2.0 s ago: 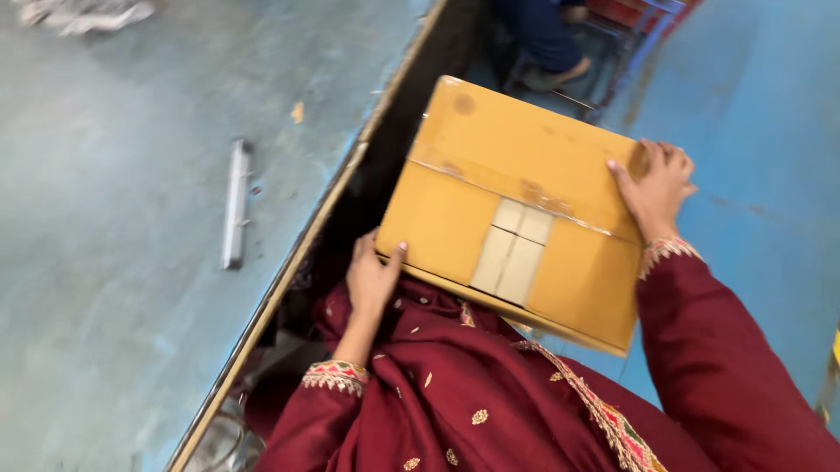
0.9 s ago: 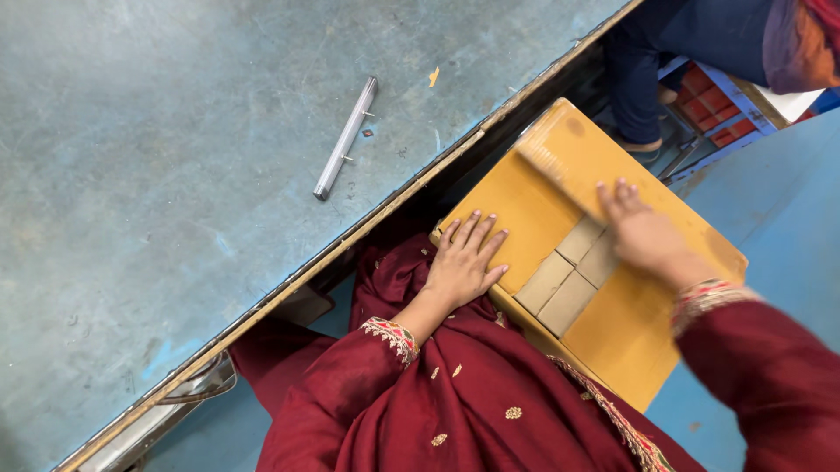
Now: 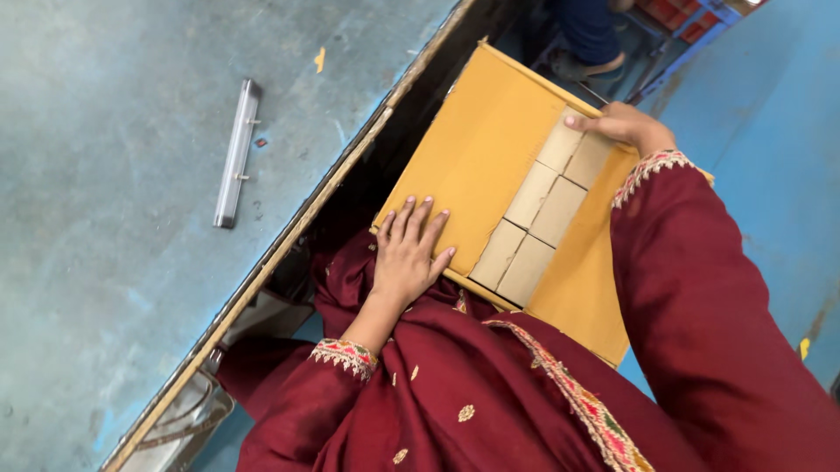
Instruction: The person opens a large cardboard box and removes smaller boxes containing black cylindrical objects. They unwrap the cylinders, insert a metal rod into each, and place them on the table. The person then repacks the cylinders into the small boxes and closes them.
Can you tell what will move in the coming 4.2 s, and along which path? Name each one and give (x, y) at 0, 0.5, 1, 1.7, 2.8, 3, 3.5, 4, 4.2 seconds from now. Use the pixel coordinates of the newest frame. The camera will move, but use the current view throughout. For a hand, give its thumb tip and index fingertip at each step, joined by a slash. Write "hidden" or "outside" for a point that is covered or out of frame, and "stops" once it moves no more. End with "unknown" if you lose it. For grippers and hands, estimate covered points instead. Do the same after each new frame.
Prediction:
large yellow cardboard carton: (541, 203) (541, 208) (522, 220) (521, 203) (602, 219) (609, 222) (523, 192) (530, 199) (530, 199)
left hand: (451, 249)/(443, 211) (482, 262)/(465, 213) (366, 201)/(362, 189) (310, 147)/(317, 142) (361, 187)/(362, 170) (384, 215)/(385, 197) (336, 212)/(320, 200) (221, 209)/(177, 192) (233, 217)/(217, 203)
right hand: (566, 109)/(598, 119) (541, 201)/(553, 172) (628, 203)/(659, 197) (670, 219)/(673, 240) (730, 244)/(729, 252) (730, 249)/(725, 258) (670, 201)/(677, 208) (501, 216)/(506, 191) (357, 265)/(350, 226)

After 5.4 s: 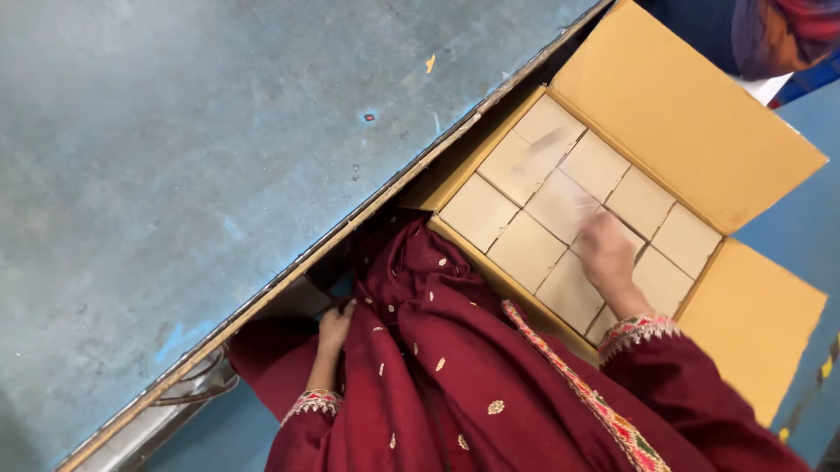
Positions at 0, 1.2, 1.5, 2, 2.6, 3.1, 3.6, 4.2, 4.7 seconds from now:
flat metal bar with two screws: (567, 194) (567, 208) (569, 203) (555, 200) (547, 213) (544, 219) (603, 161) (573, 197) (420, 85)
left hand: (357, 289)/(349, 299) (359, 287)/(353, 292) (359, 289)/(354, 288) (359, 290)/(355, 287) (362, 294)/(355, 283) (359, 293)/(352, 283) (363, 296)/(357, 288) (366, 294)/(359, 284) (357, 280)/(346, 277)
right hand: (593, 222)/(603, 194) (571, 227)/(574, 203) (573, 224)/(578, 200) (566, 232)/(571, 206) (555, 242)/(559, 215) (554, 248)/(558, 222) (599, 222)/(605, 205) (598, 234)/(614, 209) (453, 121)/(450, 95)

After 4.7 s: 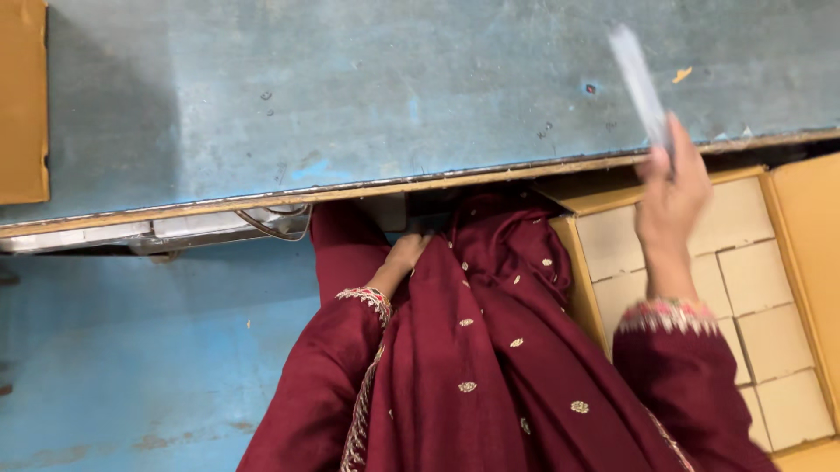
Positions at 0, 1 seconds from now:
flat metal bar with two screws: (644, 97) (534, 15)
left hand: (437, 231)/(427, 222) (393, 161)/(372, 157)
right hand: (652, 152)/(666, 126) (564, 83)/(586, 49)

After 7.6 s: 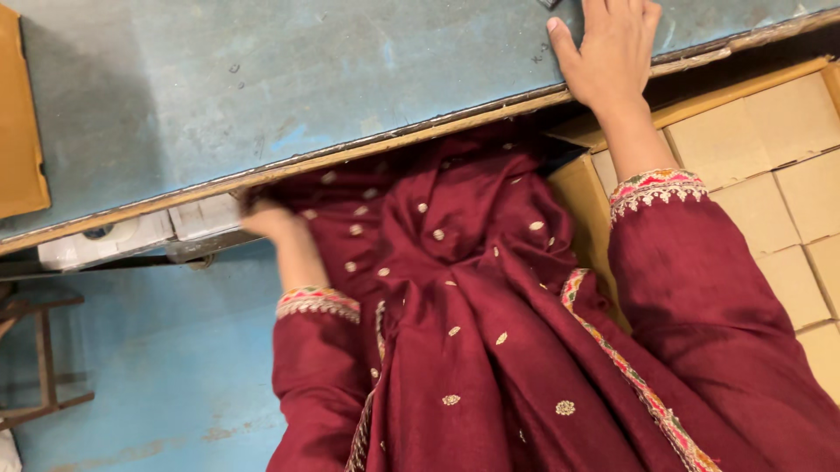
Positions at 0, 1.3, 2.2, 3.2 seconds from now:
small brown cardboard box: (719, 144) (696, 147) outside outside
left hand: (249, 186)/(239, 169) (449, 192)/(455, 187) (464, 190)/(470, 187) (438, 215)/(421, 191)
right hand: (561, 29)/outside (675, 176)/(747, 141) (837, 113)/outside outside

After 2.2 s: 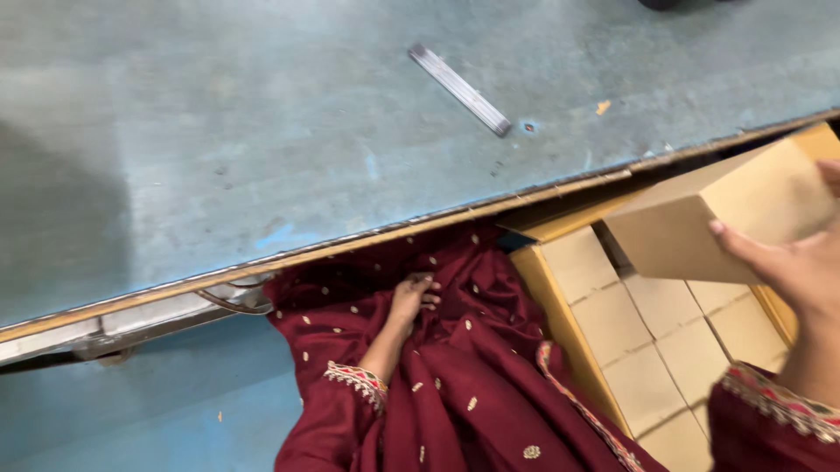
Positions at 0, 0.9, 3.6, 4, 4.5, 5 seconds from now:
small brown cardboard box: (724, 216) (453, 112) hidden (497, 114) (451, 100) (447, 115)
left hand: (430, 274)/(435, 270) (409, 300)/(390, 277) (556, 337)/(562, 294) (500, 275)/(485, 209) (425, 130)/(372, 54) (453, 157)/(433, 120)
right hand: (718, 227)/(810, 175) (479, 131)/(500, 39) unknown

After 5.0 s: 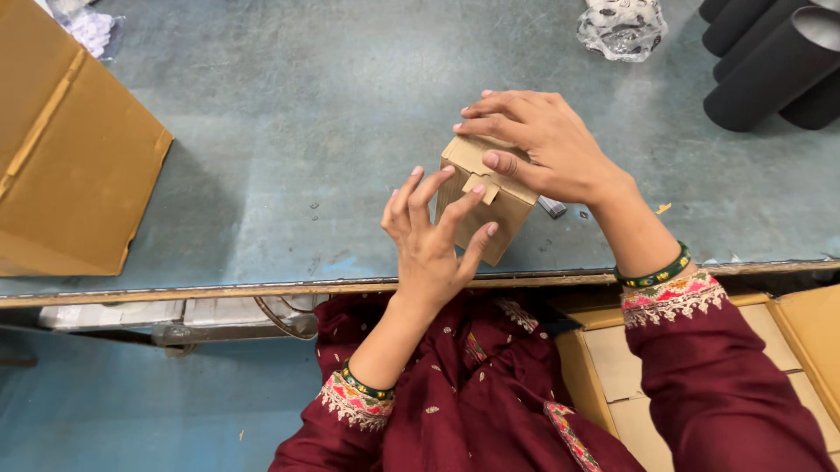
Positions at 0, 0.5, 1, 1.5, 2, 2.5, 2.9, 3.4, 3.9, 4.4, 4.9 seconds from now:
small brown cardboard box: (492, 190) (485, 195) (481, 193) (489, 182) (488, 185) (496, 191) (491, 182) (494, 183) (493, 184) (499, 173) (499, 173)
left hand: (490, 225)/(477, 192) (493, 228)/(463, 190) (477, 232)/(462, 229) (478, 236)/(465, 230) (464, 195)/(454, 189) (487, 137)/(476, 102) (423, 117)/(430, 102) (427, 141)/(442, 122) (401, 168)/(416, 147) (418, 195)/(415, 185) (411, 193)/(390, 176)

